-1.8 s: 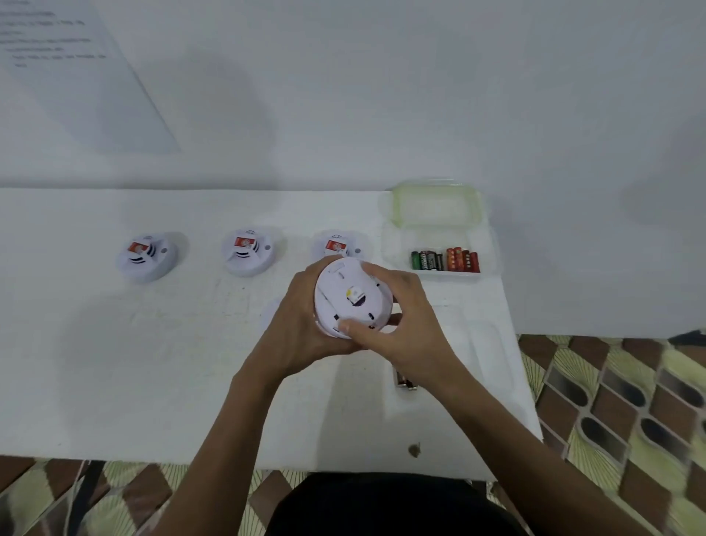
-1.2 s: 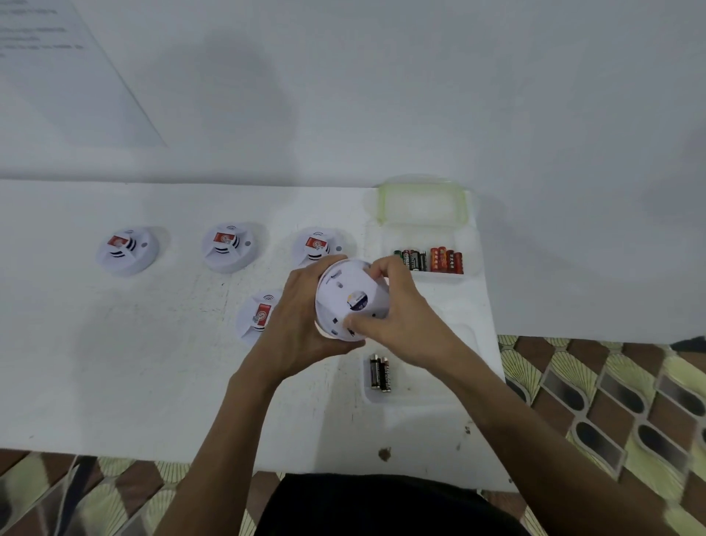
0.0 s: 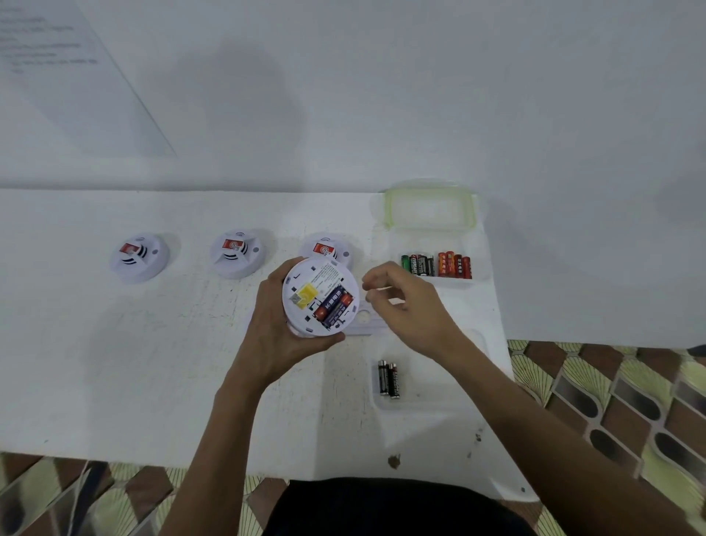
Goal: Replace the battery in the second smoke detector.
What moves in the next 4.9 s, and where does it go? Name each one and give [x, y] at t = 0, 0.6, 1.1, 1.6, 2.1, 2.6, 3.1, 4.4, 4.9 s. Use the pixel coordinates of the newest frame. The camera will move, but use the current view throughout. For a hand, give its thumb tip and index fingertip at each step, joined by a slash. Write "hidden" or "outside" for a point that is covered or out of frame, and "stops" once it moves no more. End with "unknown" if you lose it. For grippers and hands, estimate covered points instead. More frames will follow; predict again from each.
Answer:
white round smoke detector: [320, 296] [333, 299] [333, 300] [339, 309] [346, 314] [359, 332] [370, 335] [344, 317] [342, 313]
blue battery with red tip: [338, 311] [347, 316] [362, 309] [406, 387] stops
blue battery with red tip: [329, 303] [342, 306] [342, 306] [347, 314] [354, 321] hidden hidden [416, 379] [416, 379]
left hand: [345, 329]/[317, 258] [364, 333]/[329, 267] [359, 328]/[332, 264] [368, 338]/[345, 271] [371, 355]/[331, 275] [395, 371]/[366, 278] [405, 374]/[385, 285] [364, 356]/[336, 281] [362, 351]/[334, 279]
right hand: [370, 291]/[363, 285] [355, 303]/[360, 298] [370, 304]/[381, 306] [410, 370]/[408, 372] [403, 334]/[393, 331] [376, 336]/[359, 344] [384, 336]/[376, 335] [424, 260]/[418, 258] [415, 269]/[414, 255]

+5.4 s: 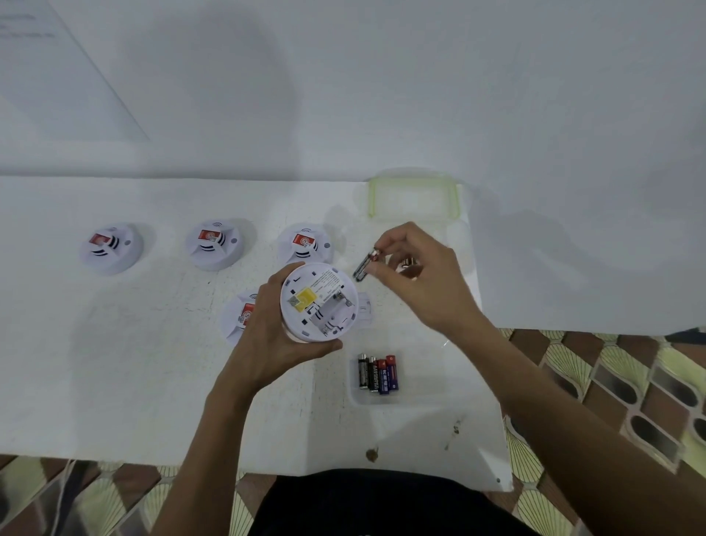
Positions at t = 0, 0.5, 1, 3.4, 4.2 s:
white round smoke detector: [319, 302] [318, 305] [310, 301] [300, 278] [276, 292]
white plastic mounting plate: [364, 307] [364, 307] [364, 307] [364, 307] [334, 313]
black and silver battery: [366, 265] [325, 312] [325, 307] [307, 284] [273, 297]
green battery: [387, 258] [387, 258] [387, 258] [320, 294] [293, 303]
left hand: [343, 341]/[310, 264] [332, 341]/[311, 272] [335, 345]/[308, 261] [335, 321]/[290, 239] [310, 327]/[271, 256]
right hand: [370, 266]/[378, 252] [342, 314]/[329, 308] [337, 310]/[314, 310] [332, 294]/[327, 278] [342, 318]/[354, 303]

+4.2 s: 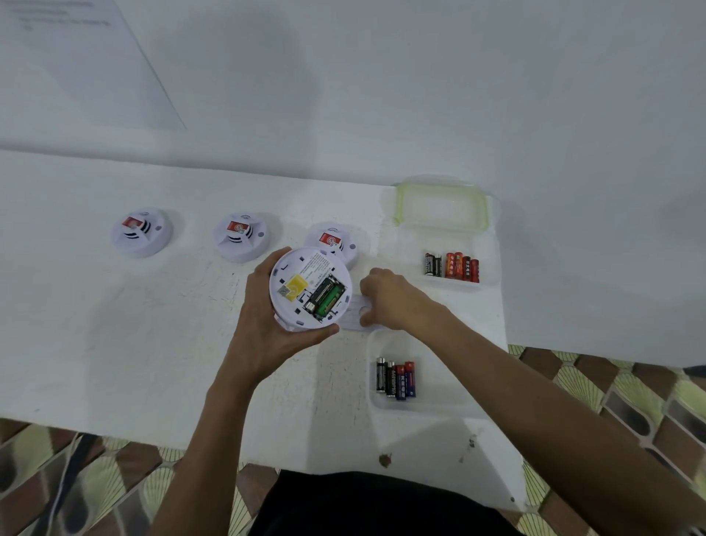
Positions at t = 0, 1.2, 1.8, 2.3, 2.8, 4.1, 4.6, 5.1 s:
white round smoke detector: [310, 288] [332, 287] [337, 289] [337, 283] [363, 290] [370, 297] stops
white plastic mounting plate: [355, 314] [337, 281] [341, 286] hidden hidden hidden hidden hidden
left hand: [339, 326]/[309, 252] [354, 315]/[321, 250] [357, 315]/[327, 257] [365, 305]/[333, 244] [386, 339]/[353, 242] [388, 348]/[360, 249] [387, 349]/[361, 249] [379, 343]/[352, 248]
right hand: [363, 320]/[376, 306] [317, 301]/[335, 278] [330, 303]/[339, 283] [347, 297]/[351, 259] [398, 287]/[388, 243] [407, 298]/[390, 256] [384, 334]/[393, 253] [387, 337]/[394, 257]

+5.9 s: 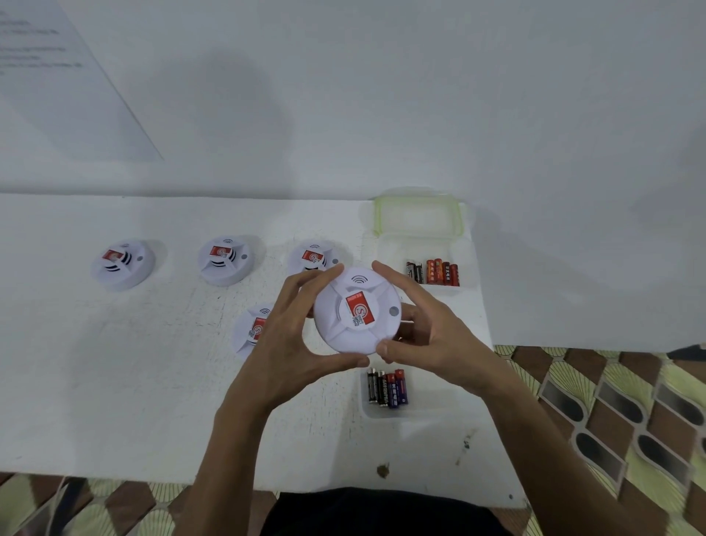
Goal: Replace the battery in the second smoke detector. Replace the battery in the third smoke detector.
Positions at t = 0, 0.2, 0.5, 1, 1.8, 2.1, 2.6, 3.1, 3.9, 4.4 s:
white round smoke detector: [357, 311] [359, 312] [358, 310] [358, 312] [355, 314] [353, 314] [350, 314] [271, 322] [123, 335] [136, 336]
left hand: [353, 350]/[340, 273] [372, 355]/[351, 272] [362, 358]/[332, 279] [360, 344]/[340, 272] [360, 342]/[331, 280] [361, 348]/[330, 278] [362, 360]/[336, 267] [280, 365]/[250, 281] [129, 365]/[112, 309] [146, 318]/[149, 282]
right hand: [376, 345]/[376, 268] [377, 346]/[376, 268] [377, 346]/[375, 268] [379, 349]/[375, 269] [377, 348]/[373, 270] [375, 350]/[371, 271] [368, 351]/[368, 272] [285, 362]/[295, 286] [120, 363]/[145, 315] [173, 297]/[182, 274]

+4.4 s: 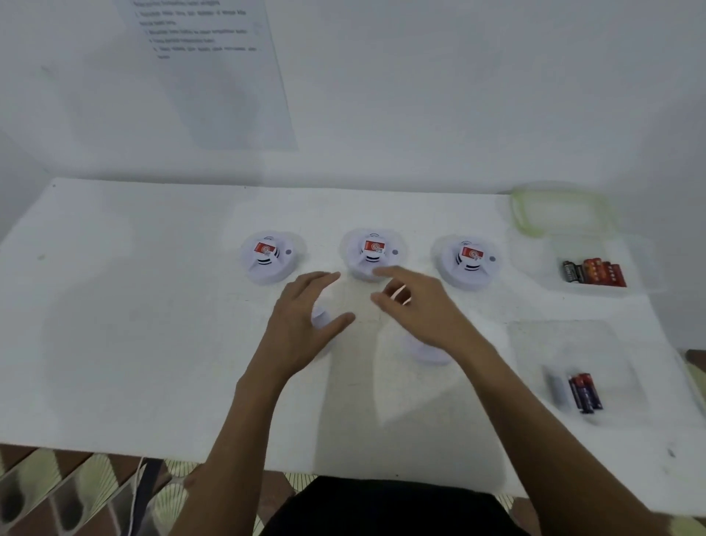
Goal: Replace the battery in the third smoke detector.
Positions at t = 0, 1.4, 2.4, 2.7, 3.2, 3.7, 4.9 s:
white round smoke detector: [468, 262] [578, 272] [549, 287] [526, 287] [525, 290] [525, 290] [539, 298]
white plastic mounting plate: hidden [604, 270] [629, 249] [539, 289] hidden hidden hidden
white plastic mounting plate (second): hidden [607, 270] [631, 249] [540, 289] [518, 310] [585, 308] [585, 308]
blue and yellow battery: hidden hidden [587, 305] [568, 302] [564, 307] [551, 310] [627, 385]
blue and yellow battery: hidden hidden [626, 294] [606, 293] [601, 298] [591, 299] [610, 309]
left hand: [353, 315]/[339, 277] [632, 306]/[560, 237] [614, 313]/[556, 258] [579, 318]/[541, 248] [576, 321]/[530, 254] [584, 315]/[517, 257] [591, 320]/[557, 280]
right hand: [373, 294]/[371, 271] [599, 291]/[614, 239] [629, 251]/[638, 256] [555, 284]/[533, 287] [526, 309]/[516, 300] [556, 297]/[557, 294] [626, 375]/[634, 371]

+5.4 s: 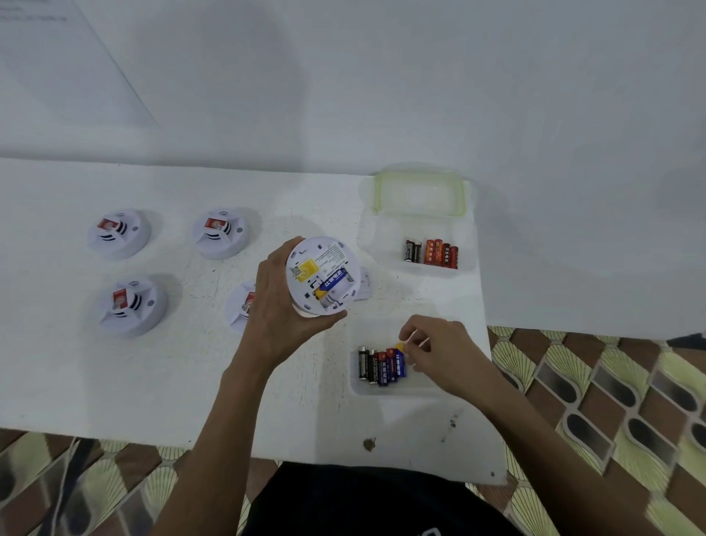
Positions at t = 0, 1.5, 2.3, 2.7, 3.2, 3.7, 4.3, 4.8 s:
white round smoke detector: [323, 275] [341, 290] [332, 289] [327, 288] [326, 286] [327, 281] [322, 285] [316, 288]
blue and yellow battery: [331, 283] [416, 348] [409, 357] stops
black and silver battery: [408, 250] [408, 250] [408, 250] [408, 250] [397, 237] [339, 289] [336, 291] [323, 296]
left hand: [351, 299]/[321, 249] [358, 330]/[334, 254] [350, 328]/[327, 252] [346, 328]/[323, 252] [346, 324]/[319, 249] [345, 311]/[322, 248] [350, 308]/[331, 242] [338, 327]/[309, 254]
right hand: [407, 342]/[400, 342] [412, 346]/[418, 337] [416, 256]/[413, 260] [412, 248]/[418, 239] [399, 239]/[403, 228] [354, 291]/[347, 281] [351, 292]/[324, 293] [418, 239]/[413, 230]

